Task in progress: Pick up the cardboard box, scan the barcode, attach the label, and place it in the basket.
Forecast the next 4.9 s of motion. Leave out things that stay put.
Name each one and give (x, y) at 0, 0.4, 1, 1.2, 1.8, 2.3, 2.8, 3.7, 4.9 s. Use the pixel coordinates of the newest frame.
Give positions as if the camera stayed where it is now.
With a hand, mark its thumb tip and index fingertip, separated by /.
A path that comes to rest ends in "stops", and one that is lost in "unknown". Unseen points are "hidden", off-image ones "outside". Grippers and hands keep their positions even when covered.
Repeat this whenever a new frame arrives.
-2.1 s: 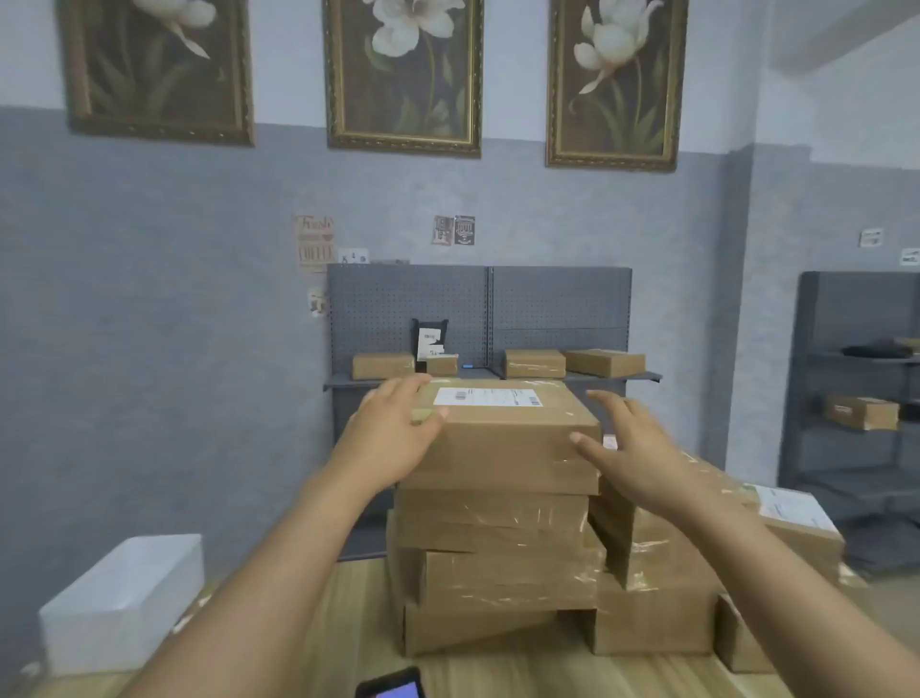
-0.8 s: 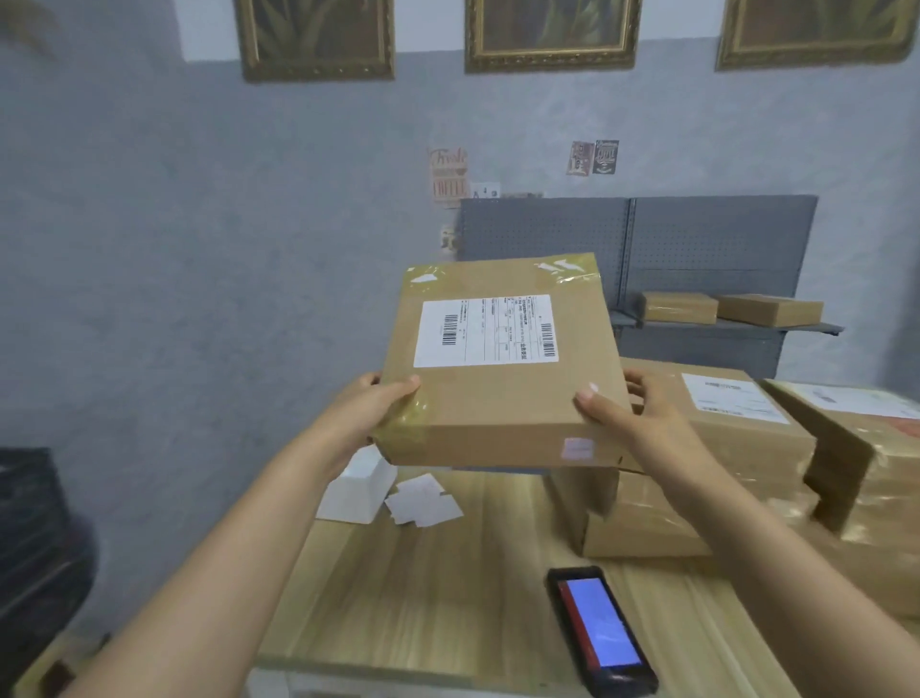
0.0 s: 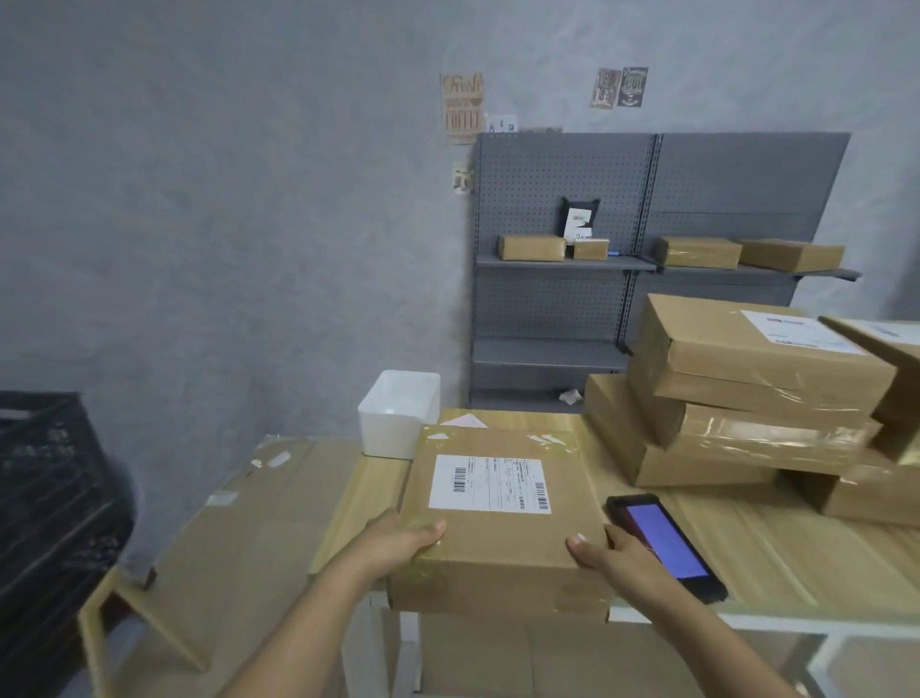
cardboard box with yellow-taped corners: (499, 511) (500, 520) (495, 518) (493, 516) (498, 513) (501, 514) (499, 515) (500, 523) (502, 532)
black handheld barcode scanner: (664, 544) (646, 532) (648, 525) (638, 487) (652, 509) (677, 533) (671, 529) (640, 560) hidden
left hand: (448, 523)/(419, 523) (449, 509)/(395, 487) (449, 518)/(404, 500) (446, 517)/(403, 500) (447, 514)/(404, 496) (446, 514)/(402, 495) (448, 516)/(400, 498) (447, 514)/(394, 495) (431, 367)/(435, 367)
right hand: (567, 539)/(574, 536) (628, 538)/(659, 524) (622, 545)/(668, 528) (616, 508)/(645, 468) (648, 559)/(640, 467) (668, 581)/(666, 493) (644, 560)/(664, 494) (612, 535)/(647, 528) (455, 453)/(444, 428)

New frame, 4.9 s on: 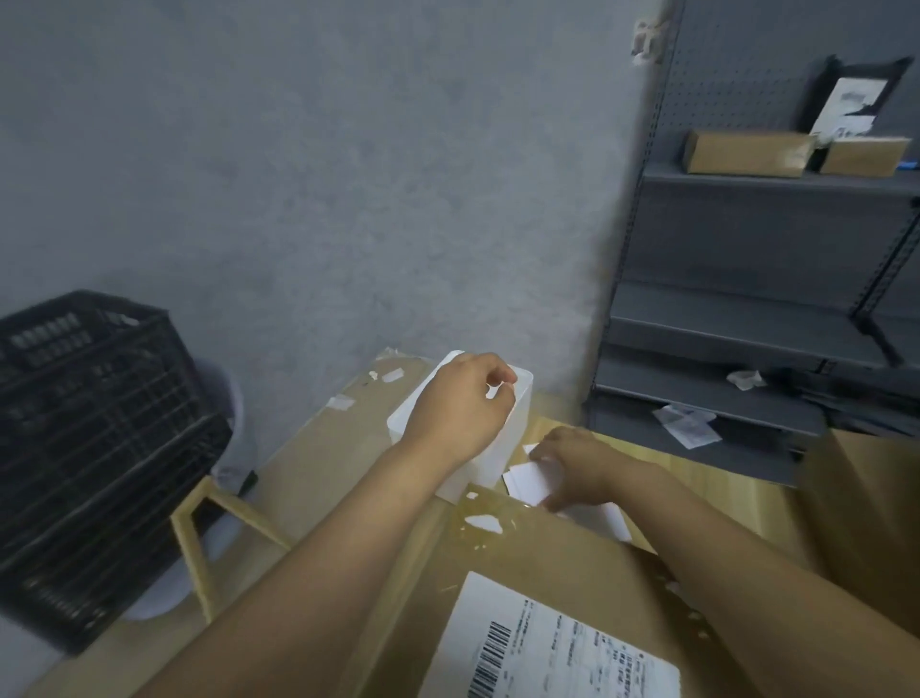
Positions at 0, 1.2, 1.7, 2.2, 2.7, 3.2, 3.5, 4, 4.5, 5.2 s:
white sticker with red characters: hidden (561, 491) (571, 596) (619, 543) (548, 556) (669, 515) (532, 519) (665, 506) (597, 560) (595, 560)
white sticker with red characters: hidden hidden hidden (564, 583) (529, 592) (484, 567) (530, 565) (543, 547) (519, 458) (551, 446)
white sticker backing sheet: (535, 481) (566, 486) (578, 579) (590, 548) (534, 569) (497, 547) (541, 546) (557, 526) (524, 429) (552, 421)
left hand: (506, 381)/(514, 380) (561, 461)/(541, 461) (571, 546)/(570, 545) (567, 554)/(549, 491) (530, 541)/(550, 544) (461, 513)/(528, 492) (517, 512)/(563, 498) (529, 499)/(567, 448) (494, 428)/(497, 382) (532, 417)/(523, 376)
right hand: (532, 507)/(528, 451) (594, 429)/(603, 469) (618, 534)/(607, 535) (683, 506)/(677, 509) (574, 534)/(573, 533) (718, 496)/(712, 507) (561, 523)/(544, 500) (709, 482)/(696, 516) (604, 528)/(655, 575) (617, 533)/(616, 511)

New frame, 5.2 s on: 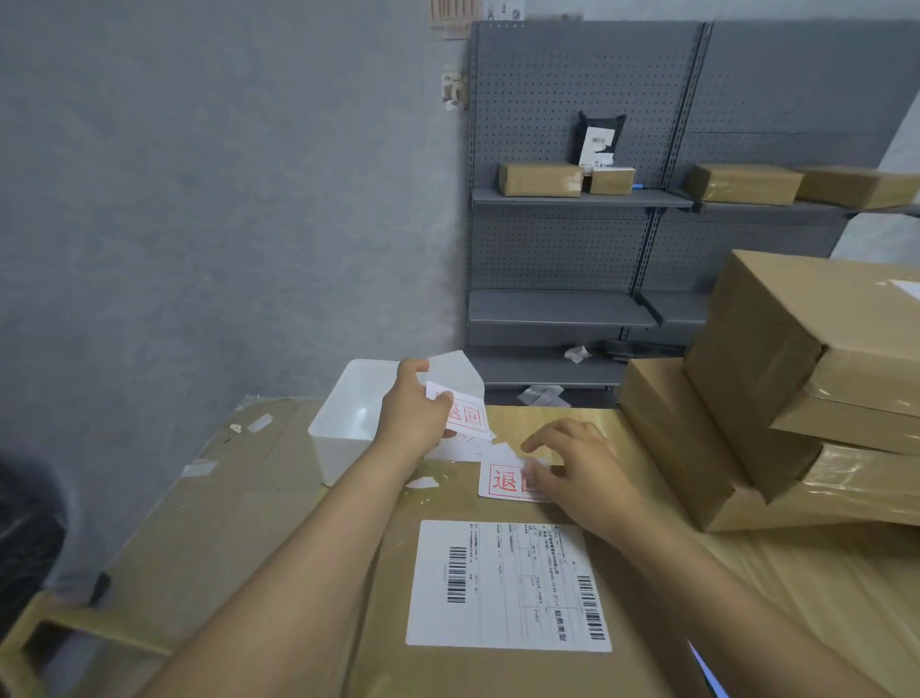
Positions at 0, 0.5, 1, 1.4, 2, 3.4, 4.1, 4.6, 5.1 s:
cardboard box with yellow-taped corners: (517, 597) (517, 597) (517, 597) (517, 597) (523, 591) outside outside outside outside
white sticker backing sheet: (457, 391) (480, 440) hidden hidden hidden hidden hidden hidden hidden
left hand: (441, 391)/(426, 362) (475, 413)/(468, 391) (446, 480)/(443, 444) (480, 505)/(487, 456) (403, 566)/(391, 571) outside outside outside outside
right hand: (523, 457)/(518, 443) (566, 453)/(563, 441) (589, 482)/(605, 453) (506, 519)/(510, 478) (633, 579)/(649, 565) outside outside outside outside

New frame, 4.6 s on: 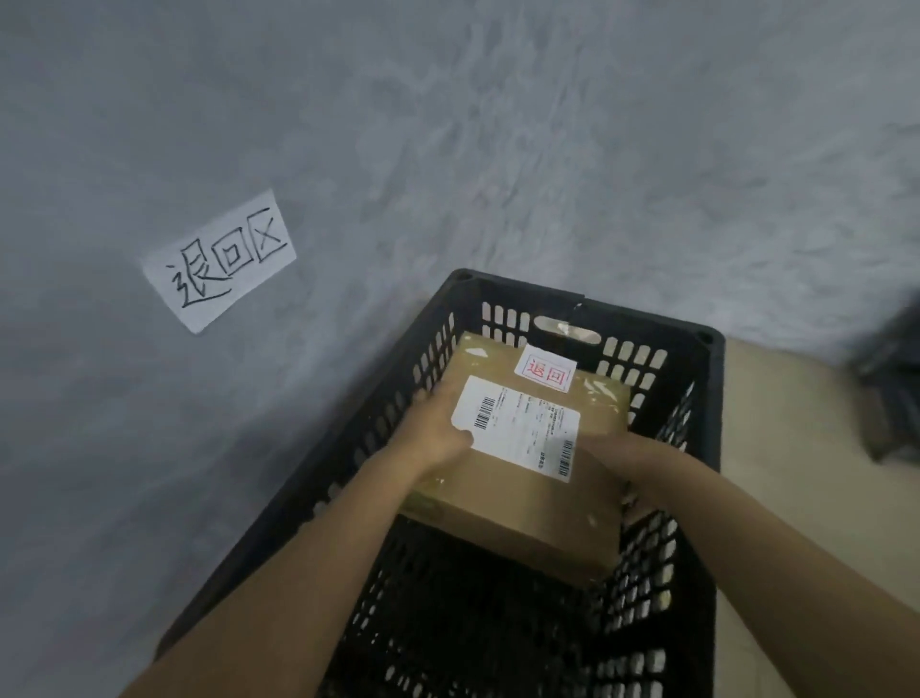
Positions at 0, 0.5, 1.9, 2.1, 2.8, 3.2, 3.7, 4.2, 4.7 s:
cardboard box with yellow-taped corners: (520, 453) (516, 474) hidden hidden hidden hidden hidden hidden hidden
left hand: (465, 432)/(457, 377) (468, 467)/(463, 411) unknown
right hand: (569, 441)/(595, 451) (547, 472)/(543, 467) unknown

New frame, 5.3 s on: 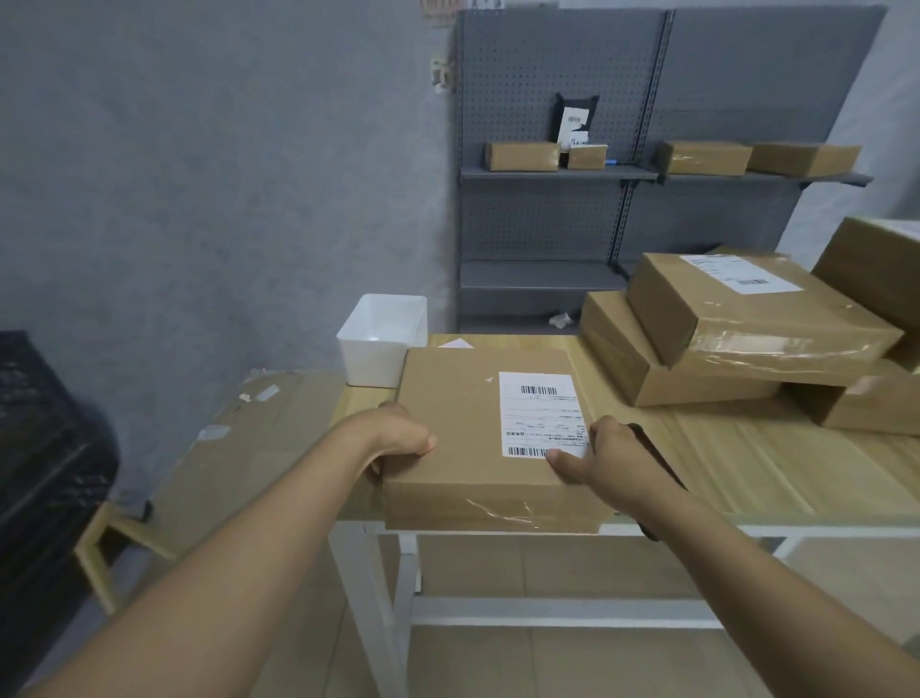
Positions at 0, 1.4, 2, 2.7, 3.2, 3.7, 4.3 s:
cardboard box with off-center shipping label: (492, 436) (494, 437) (504, 437) (515, 439) (492, 457) stops
black handheld barcode scanner: (654, 468) (621, 438) (654, 469) (641, 474) (630, 459) stops
white sticker with red characters: (496, 382) (496, 382) (496, 382) (496, 382) (496, 382) (496, 382) (506, 318)
white sticker backing sheet: (506, 385) (506, 385) (506, 385) (506, 385) (506, 385) (506, 385) (503, 335)
left hand: (431, 440)/(404, 429) (424, 437)/(388, 417) (426, 434)/(385, 414) (428, 439)/(381, 390) (456, 354)/(458, 332) (461, 336)/(461, 346) (513, 311)/(497, 303)
right hand: (549, 448)/(586, 440) (585, 451)/(639, 437) (617, 472)/(662, 480) (613, 441)/(644, 442) (544, 334)/(547, 325) (519, 364)/(524, 356) (509, 306)/(501, 311)

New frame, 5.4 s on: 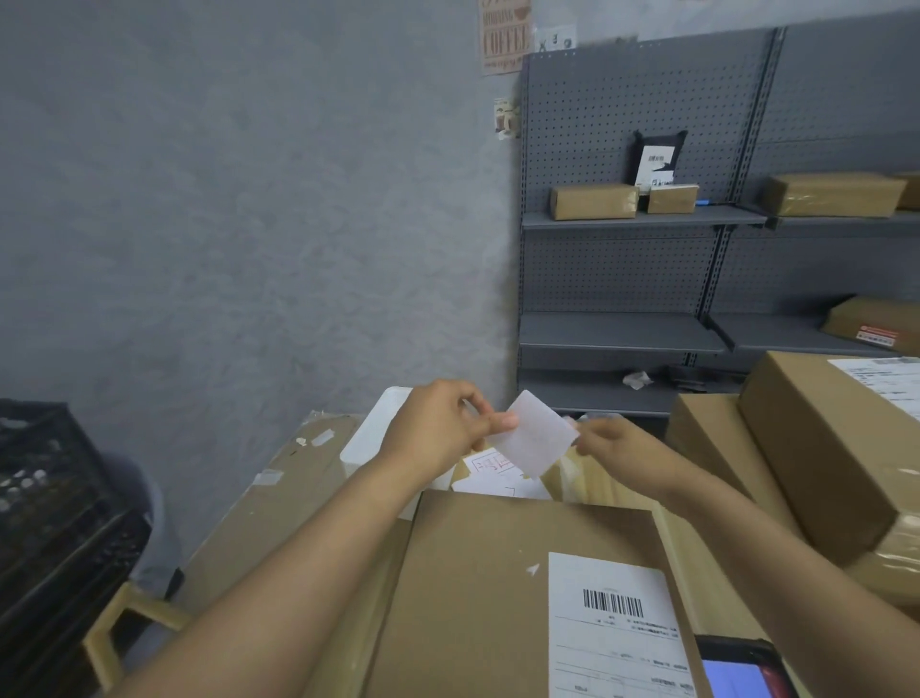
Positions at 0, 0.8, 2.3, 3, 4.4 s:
cardboard box with off-center shipping label: (532, 604) (532, 604) (532, 604) (532, 604) (571, 591)
white sticker with red characters: (533, 433) (541, 498) (543, 505) stops
white sticker backing sheet: (530, 435) (506, 463) (535, 492) (419, 390) hidden
left hand: (519, 416)/(489, 421) (508, 480)/(498, 480) (517, 468)/(513, 452) (369, 365)/(365, 368) (399, 571)/(383, 582)
right hand: (564, 417)/(552, 445) (558, 486)/(575, 492) (605, 486)/(601, 473) (598, 464)/(594, 462) (632, 607)/(665, 580)

